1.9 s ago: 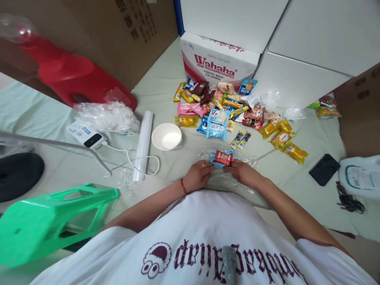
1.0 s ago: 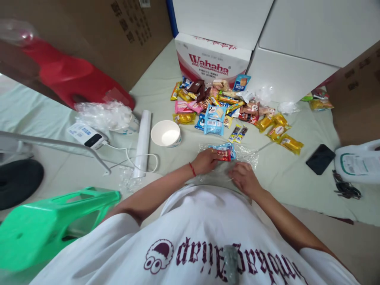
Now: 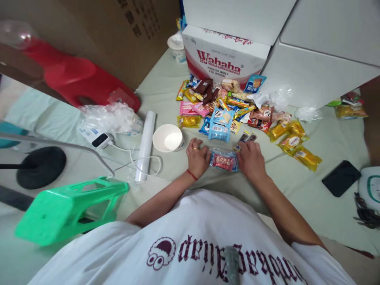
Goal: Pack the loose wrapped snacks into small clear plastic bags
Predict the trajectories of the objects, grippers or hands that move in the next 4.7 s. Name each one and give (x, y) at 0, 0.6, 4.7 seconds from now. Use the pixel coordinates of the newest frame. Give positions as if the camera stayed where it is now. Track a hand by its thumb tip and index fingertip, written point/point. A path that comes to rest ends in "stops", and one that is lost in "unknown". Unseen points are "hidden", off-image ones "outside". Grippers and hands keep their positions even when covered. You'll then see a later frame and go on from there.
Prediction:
white paper bowl with blue pattern: (177, 48) (177, 48) (207, 63)
left hand: (210, 151)/(208, 151) (220, 155)/(223, 161) (210, 110)/(210, 117)
right hand: (235, 154)/(233, 148) (227, 161)/(225, 150) (263, 129)/(262, 116)

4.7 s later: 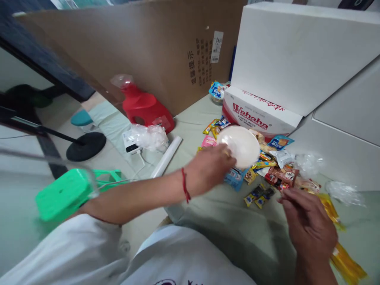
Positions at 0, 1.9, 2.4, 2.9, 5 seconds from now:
white paper bowl with blue pattern: hidden (197, 174) (197, 174) (226, 204) hidden
white paper bowl with blue pattern: (238, 147) (254, 224) outside hidden hidden
clear plastic snack bowl: (218, 93) (218, 93) (218, 93) (218, 93) (210, 102)
left hand: (230, 164)/(228, 168) (236, 225)/(244, 235) (216, 208)/(226, 210) (214, 214)/(221, 225) (213, 113)/(211, 114)
right hand: (282, 206)/(284, 192) (308, 218)/(316, 196) outside (269, 246)/(270, 219) (264, 242)/(261, 231)

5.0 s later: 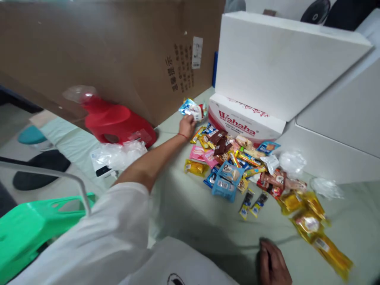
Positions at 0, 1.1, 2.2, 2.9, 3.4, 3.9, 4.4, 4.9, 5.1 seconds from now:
clear plastic snack bowl: (194, 111) (317, 231) outside outside stops
clear plastic wrap sheet: (327, 188) (327, 188) (327, 188) (339, 211) (249, 219) (262, 253) (252, 238) (221, 217) (221, 218)
left hand: (197, 122)/(196, 123) (286, 210)/(284, 214) (208, 227)/(205, 225) (198, 227)/(197, 227) (236, 219)/(229, 216) (257, 252)/(252, 246) (241, 226)/(234, 222) (204, 208)/(204, 206) (197, 191)/(194, 195)
right hand: (263, 254)/(259, 243) (314, 275)/(310, 249) (378, 191)/(377, 180) (327, 227)/(327, 228) (253, 250)/(251, 245) (286, 273)/(281, 267) (285, 256)/(275, 213) (241, 233)/(241, 231) (255, 242)/(254, 242)

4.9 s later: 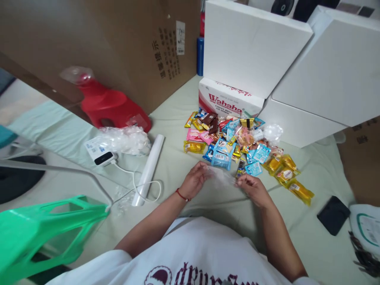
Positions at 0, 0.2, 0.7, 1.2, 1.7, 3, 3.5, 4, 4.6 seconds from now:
clear plastic wrap sheet: (221, 177) (221, 177) (215, 186) (214, 192) (230, 184) (218, 203) (222, 211) (219, 207) (220, 203)
left hand: (208, 167)/(206, 169) (199, 159)/(196, 164) (208, 163)/(204, 164) (212, 172)/(208, 174) (195, 165)/(194, 164) (179, 199)/(180, 199) (213, 195)/(211, 182) unknown
right hand: (238, 182)/(238, 184) (249, 184)/(248, 188) (251, 191)/(247, 167) (219, 186)/(218, 181) (244, 185)/(240, 183) (257, 211)/(250, 211) (237, 204)/(238, 198) (256, 187)/(253, 179) (241, 247)/(233, 236)

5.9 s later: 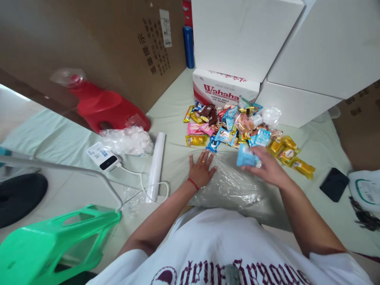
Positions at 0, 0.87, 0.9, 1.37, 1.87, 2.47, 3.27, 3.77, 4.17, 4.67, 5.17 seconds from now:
clear plastic wrap sheet: (233, 182) (233, 182) (233, 182) (233, 182) (233, 182) (233, 182) (227, 171) (226, 168) (224, 176) (222, 178) (232, 176)
light blue snack packet: (247, 158) (228, 181) (228, 181) (228, 181) (228, 181) (228, 181) (228, 181) (230, 179) (229, 180) (224, 180) (228, 178)
small dark and yellow snack stick: (244, 154) (244, 154) (244, 154) (244, 154) (251, 153) (226, 170) (226, 170) (226, 170) (223, 171) (224, 173) (228, 172)
left hand: (216, 168)/(215, 155) (201, 211)/(212, 200) (202, 210)/(211, 201) (202, 207)/(209, 203) (203, 209)/(209, 207) (205, 201)/(211, 199) (207, 167)/(206, 164) (224, 191)/(231, 184) (223, 187)/(227, 183) (191, 173)/(194, 166) (222, 173)/(223, 177)
right hand: (241, 167)/(241, 152) (258, 150)/(255, 148) (261, 150)/(257, 149) (248, 153)/(242, 152) (252, 154)/(249, 151) (241, 197)/(234, 179) (249, 164)/(248, 162) (229, 158)/(229, 159) (232, 179)/(222, 177) (229, 188)/(219, 178) (231, 186)/(222, 183)

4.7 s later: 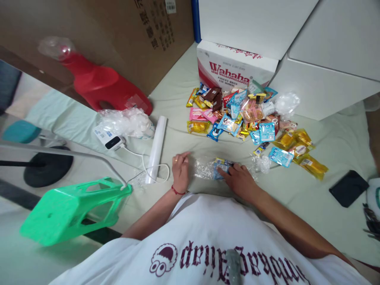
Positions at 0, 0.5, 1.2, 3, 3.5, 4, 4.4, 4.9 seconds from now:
clear plastic wrap sheet: (218, 169) (229, 168) (237, 171) (351, 108) (344, 115) stops
light blue snack packet: (221, 171) (227, 169) (237, 173) (349, 109) (344, 115) stops
small crumpled clear plastic wrap: (263, 164) (263, 164) (263, 164) (263, 164) (262, 158) (243, 160) (243, 157) (235, 151)
left hand: (189, 161)/(193, 154) (220, 164)/(221, 168) (228, 170)/(230, 160) (204, 171)/(207, 167) (228, 165)/(226, 158) (233, 157)/(230, 160) (232, 154)/(232, 153) (227, 150)/(230, 151)
right hand: (226, 179)/(218, 168) (229, 177)/(220, 173) (243, 171)/(245, 166) (363, 103)/(346, 108) (262, 166)/(259, 168) (257, 163)/(258, 164) (257, 163)/(255, 152) (250, 158)/(248, 159)

